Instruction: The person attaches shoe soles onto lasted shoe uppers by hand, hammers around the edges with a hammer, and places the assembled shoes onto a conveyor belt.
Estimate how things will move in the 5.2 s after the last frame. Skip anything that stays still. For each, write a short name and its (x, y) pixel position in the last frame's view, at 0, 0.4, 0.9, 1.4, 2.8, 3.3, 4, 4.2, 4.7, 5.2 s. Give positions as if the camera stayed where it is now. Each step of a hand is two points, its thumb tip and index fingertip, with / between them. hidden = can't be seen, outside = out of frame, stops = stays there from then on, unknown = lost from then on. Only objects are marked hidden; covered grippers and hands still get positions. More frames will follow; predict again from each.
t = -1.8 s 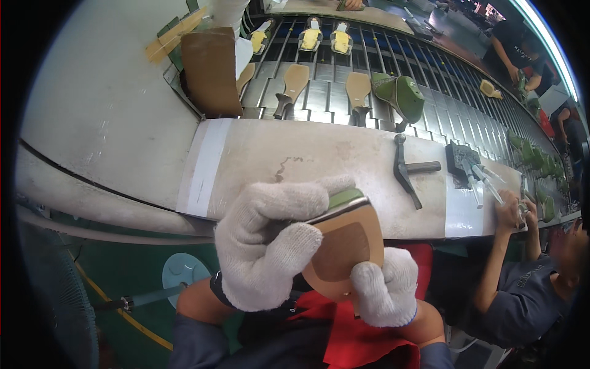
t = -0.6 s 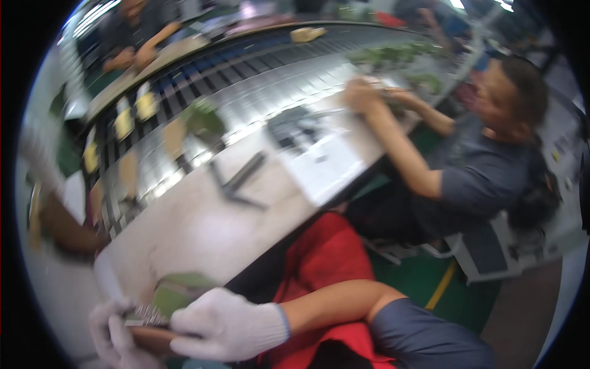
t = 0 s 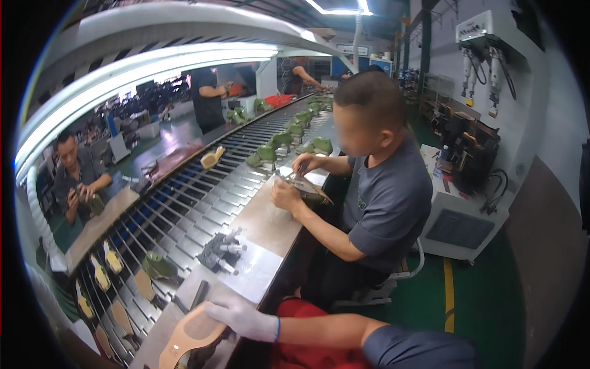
green high-heeled shoe with tan sole: (192, 339) outside (196, 351) (186, 349) (203, 349) (204, 349) (175, 363) (191, 359) (203, 355) (203, 353)
left hand: (170, 368)/(162, 361) (139, 360)/(146, 352) (150, 334)/(170, 322) (146, 335)/(172, 322) (167, 310)/(175, 310) (167, 312)/(174, 312) (180, 365)/(158, 357) (207, 368)/outside (237, 368)/(201, 360) (218, 364)/(206, 363)
right hand: (201, 310)/(201, 318) outside/(213, 361) (189, 342)/(165, 334) (189, 342)/(168, 334) (178, 327)/(181, 316) (195, 338)/(203, 332) (179, 357)/(180, 344) (198, 354)/(181, 342) (219, 349)/(206, 346) (218, 352)/(210, 347)

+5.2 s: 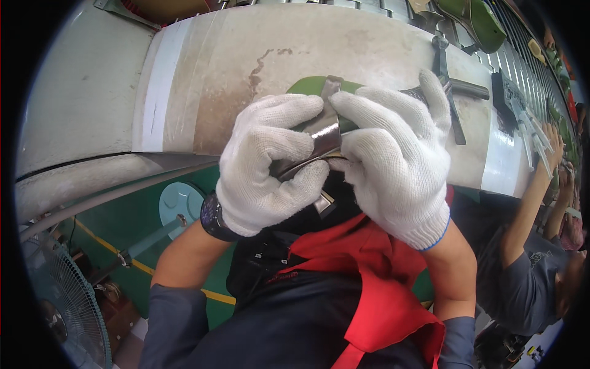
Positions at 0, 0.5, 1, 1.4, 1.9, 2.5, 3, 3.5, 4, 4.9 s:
green high-heeled shoe with tan sole: (324, 125) (332, 120) (337, 111) (338, 107) (342, 104) (343, 113) (368, 114) (384, 121) (389, 118) (389, 126)
cobbler's hammer: (452, 86) (452, 86) (452, 86) (452, 86) (452, 86) (452, 86) (445, 91) (489, 157) (498, 98) (456, 189)
left hand: (312, 159)/(302, 144) (315, 149)/(316, 128) (314, 148)/(318, 128) (321, 149)/(321, 128) (315, 149)/(323, 133) (326, 151)/(326, 129) (332, 155)/(331, 120) (369, 149)/(407, 63) (361, 151)/(409, 77) (376, 149)/(412, 74)
right hand: (344, 153)/(355, 143) (359, 149)/(364, 131) (347, 150)/(356, 134) (347, 156)/(360, 143) (349, 157)/(363, 126) (352, 135)/(366, 83) (459, 99)/(448, 69) (461, 126)/(463, 105) (463, 81)/(451, 64) (408, 175)/(426, 143)

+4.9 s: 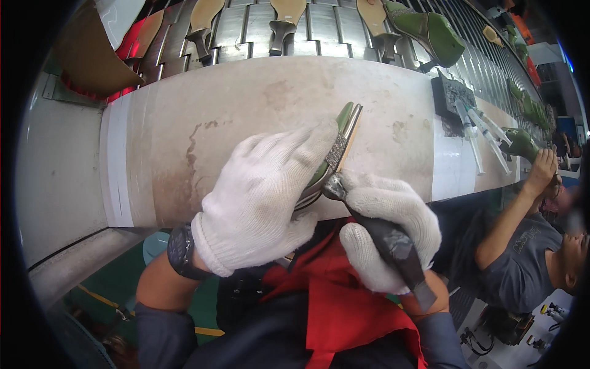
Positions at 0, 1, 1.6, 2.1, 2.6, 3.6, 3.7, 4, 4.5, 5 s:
green high-heeled shoe with tan sole: (318, 180) (294, 177) (299, 172) (328, 179) (317, 171) (346, 290) (340, 296) (254, 217) (242, 180) (238, 175)
cobbler's hammer: (383, 238) (326, 271) (321, 279) (406, 225) (407, 110) (530, 333) (522, 342) (374, 319) (367, 241) (349, 246)
left hand: (312, 200)/(333, 125) (279, 189)/(290, 138) (275, 189)/(283, 137) (330, 205)/(327, 109) (317, 195)/(319, 97) (375, 281)/(441, 246) (370, 286)/(430, 250) (309, 268)/(285, 241) (296, 231)/(262, 214) (285, 234)/(271, 227)
right hand: (338, 228)/(347, 199) (292, 258)/(298, 234) (283, 258)/(280, 240) (374, 219)/(388, 188) (375, 96)/(365, 95) outside/(498, 318) outside/(489, 333) (337, 323)/(333, 310) (345, 233)/(335, 210) (326, 256)/(321, 223)

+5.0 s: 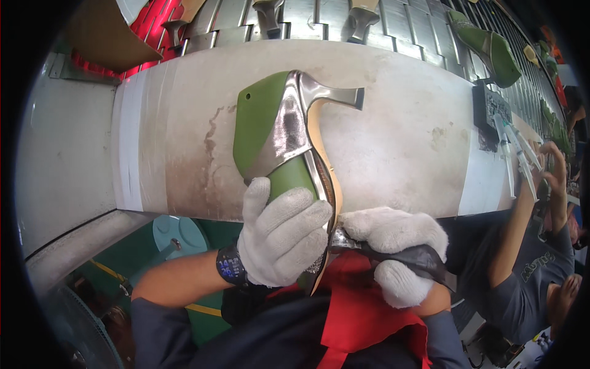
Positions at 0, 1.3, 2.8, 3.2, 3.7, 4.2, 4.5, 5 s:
green high-heeled shoe with tan sole: (284, 166) (284, 135) (273, 130) (274, 136) (260, 148) (266, 178) (258, 179) (249, 189)
cobbler's hammer: (401, 256) (417, 185) (404, 168) (402, 161) (388, 100) (418, 233) (389, 250) (403, 245)
left hand: (327, 233)/(317, 227) (313, 231)/(296, 230) (320, 222)/(308, 226) (318, 224)/(311, 227) (308, 215)/(301, 218) (327, 220)/(290, 192) (328, 226)/(295, 195) (324, 217)/(283, 177)
right hand: (376, 263)/(378, 230) (383, 194)/(367, 175) (357, 176)/(356, 152) (348, 161)/(354, 137) (325, 115)/(317, 103) (386, 234)/(385, 200) (344, 258)/(353, 224) (354, 229)/(356, 195)

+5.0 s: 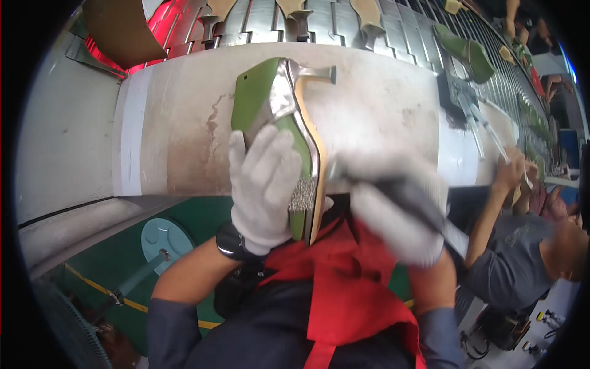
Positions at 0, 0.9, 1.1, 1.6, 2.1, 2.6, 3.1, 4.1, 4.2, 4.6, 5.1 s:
green high-heeled shoe with tan sole: (281, 138) (289, 225) (292, 238) (285, 221) (378, 110) (423, 22) stops
cobbler's hammer: (401, 198) (382, 132) stops
left hand: (328, 188)/(296, 144) (240, 211)/(274, 131) (249, 244)/(284, 166) (245, 188)/(266, 126) (278, 189)/(258, 103) (299, 189)/(302, 154) (276, 176)/(284, 147) (274, 165)/(277, 142) (276, 170)/(279, 150) (179, 87)/(190, 76) (294, 143)/(299, 122)
right hand: (357, 191)/(358, 158) (320, 267)/(330, 253) (326, 273)/(328, 270) (316, 292)/(337, 237) (441, 173)/(401, 120) (413, 33)/(434, 37) (470, 183)/(495, 158) (373, 165)/(393, 149) (372, 166)/(391, 150) (383, 169)/(396, 153) (378, 173)/(395, 159)

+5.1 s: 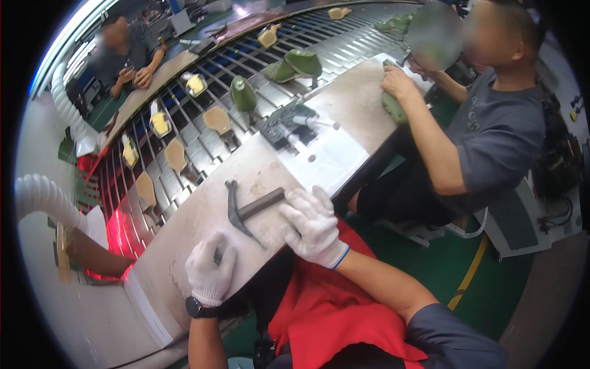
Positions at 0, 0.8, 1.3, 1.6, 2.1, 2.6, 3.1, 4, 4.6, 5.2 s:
cobbler's hammer: (243, 212) (234, 209) (267, 179) (280, 178) stops
tan sole with heel: (219, 124) (219, 124) (217, 123) (220, 146) (216, 151) (223, 140) (232, 154) (192, 216) (203, 218) (210, 248)
lasted green upper with yellow underside: (195, 84) (195, 84) (195, 84) (195, 84) (195, 84) (189, 86) (136, 206) (132, 276) (131, 289) (142, 292)
left hand: (229, 248)/(221, 236) (214, 197)/(201, 183) (219, 138)/(207, 134) (221, 177)/(214, 149) (197, 102)/(197, 106) (188, 89)/(191, 90) (105, 232)/(119, 223) (98, 271)/(104, 243) (99, 288)/(98, 257) (106, 297)/(100, 263)
right hand: (286, 222)/(285, 205) (232, 221)/(223, 198) (257, 180)/(250, 161) (228, 172)/(207, 139) (238, 179)/(213, 156) (231, 184)/(216, 162) (241, 163)/(230, 158) (187, 213)/(197, 232) (230, 243)/(226, 223) (243, 284)/(237, 271)

